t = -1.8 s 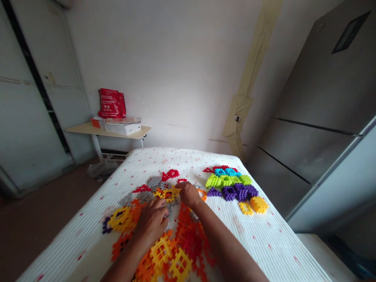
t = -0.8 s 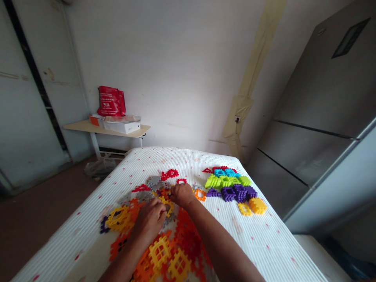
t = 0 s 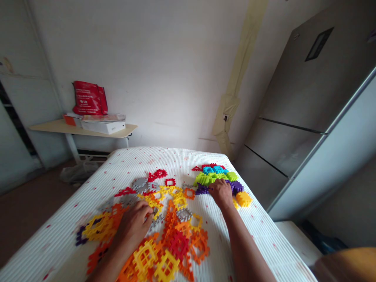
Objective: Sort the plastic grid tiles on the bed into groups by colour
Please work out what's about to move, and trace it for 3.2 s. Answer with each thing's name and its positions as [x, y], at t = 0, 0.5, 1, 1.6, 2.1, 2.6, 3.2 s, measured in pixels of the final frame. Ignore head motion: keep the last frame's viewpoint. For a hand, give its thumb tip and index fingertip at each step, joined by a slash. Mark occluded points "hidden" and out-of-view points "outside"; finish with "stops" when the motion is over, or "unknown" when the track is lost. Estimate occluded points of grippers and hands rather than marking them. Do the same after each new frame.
purple open-centre grid tile: hidden hidden [173, 205] [166, 208] [166, 211] [204, 189] hidden
left hand: [149, 212]/[152, 215] [149, 213]/[152, 215] [156, 213]/[163, 202] [156, 214]/[160, 212] [158, 216]/[161, 216] [155, 212]/[158, 211] [156, 213]/[159, 212]
right hand: [211, 188]/[210, 190] [213, 190]/[212, 192] [182, 208]/[184, 215] [175, 208]/[171, 207] [171, 214]/[168, 212] [207, 189]/[201, 186] [206, 187]/[204, 188]

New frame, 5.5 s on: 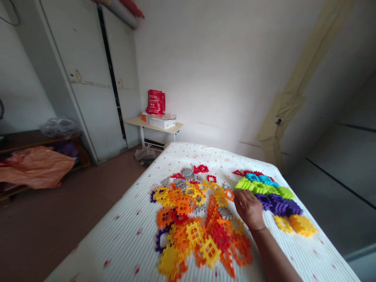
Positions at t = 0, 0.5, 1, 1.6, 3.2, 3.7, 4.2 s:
purple square frame tile: [154, 197] [154, 197] [156, 194] [190, 192] [259, 218] [267, 201] [263, 199]
right hand: [237, 195]/[233, 195] [236, 217]/[231, 217] [235, 216]/[231, 219] [234, 213]/[229, 214] [260, 225]/[263, 222] [268, 202]/[269, 201] [264, 201]/[266, 202]

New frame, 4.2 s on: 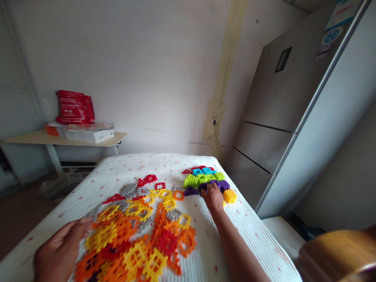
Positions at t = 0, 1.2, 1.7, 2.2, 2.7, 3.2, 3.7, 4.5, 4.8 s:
purple round-hole grid tile: hidden [102, 241] [142, 213] [158, 213] [155, 215] [158, 214] [157, 214] [154, 211] [180, 190]
left hand: [86, 221]/[89, 220] [97, 245]/[96, 248] [139, 207]/[133, 212] [150, 212]/[149, 211] [148, 216]/[144, 219] [150, 217]/[148, 219] [153, 219]/[150, 223] [154, 219]/[156, 216] [152, 217]/[151, 217]
right hand: [205, 190]/[207, 190] [192, 199]/[191, 203] [169, 213]/[167, 209] [164, 219]/[160, 218] [167, 216]/[160, 215] [163, 223]/[161, 207] [166, 216]/[167, 206] [157, 227]/[159, 203] [183, 199]/[184, 188]

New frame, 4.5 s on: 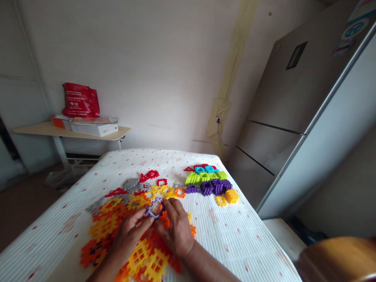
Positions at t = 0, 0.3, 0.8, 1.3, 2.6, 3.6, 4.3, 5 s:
purple round-hole grid tile: [156, 208] [182, 187] [207, 187] [206, 185] hidden hidden hidden hidden
purple window grid tile: hidden hidden hidden hidden [106, 245] [109, 226] [157, 206] [172, 199]
left hand: [155, 216]/[157, 212] [153, 213]/[152, 214] [154, 213]/[153, 214] [153, 214]/[153, 216] [83, 266]/[104, 239] [100, 231]/[106, 228] [156, 207]/[153, 208] [165, 205]/[162, 209]
right hand: [157, 224]/[161, 200] [184, 197]/[186, 186] [209, 187]/[211, 188] [208, 188]/[210, 189] [194, 196]/[195, 200] [193, 198]/[193, 204] [164, 217]/[163, 199] [174, 206]/[178, 192]

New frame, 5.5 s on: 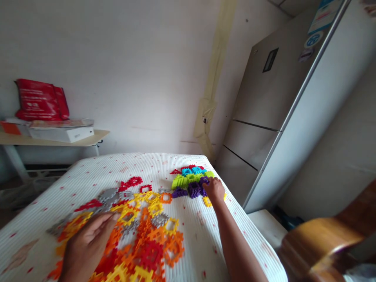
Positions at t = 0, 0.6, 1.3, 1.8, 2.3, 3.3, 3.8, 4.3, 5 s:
red square frame tile: [146, 189] [146, 189] [146, 189] [146, 189] [146, 189] hidden hidden [139, 190] [130, 211]
orange round-hole grid tile: [166, 197] [166, 197] [166, 197] [166, 197] hidden hidden hidden hidden [136, 213]
pile of mixed orange, yellow, red and grey tiles: [123, 240] [123, 240] [120, 251] [110, 248] [106, 250] [105, 245] [106, 240] stops
right hand: [206, 184]/[208, 181] [205, 186]/[206, 184] outside/[169, 232] [141, 278]/[142, 228] [147, 214]/[152, 200] [136, 206]/[140, 198] [143, 192]/[142, 185] [144, 189]/[141, 186] [132, 213]/[128, 209]

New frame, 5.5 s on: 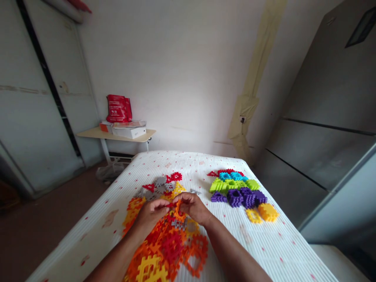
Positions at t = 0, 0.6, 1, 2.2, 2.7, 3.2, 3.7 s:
red square frame tile: [173, 206] [166, 202] [172, 199] [220, 161] [219, 170] [219, 171] hidden
left hand: [169, 207]/[170, 204] [159, 202]/[157, 202] [165, 203]/[162, 203] [159, 191]/[157, 191] [158, 191]/[156, 192] [158, 191]/[156, 192] [157, 197]/[159, 197]
right hand: [179, 209]/[173, 204] [181, 207]/[177, 199] [168, 210]/[172, 191] [219, 168]/[217, 160] [219, 173]/[219, 169] [215, 165]/[216, 163] [183, 177]/[180, 170]

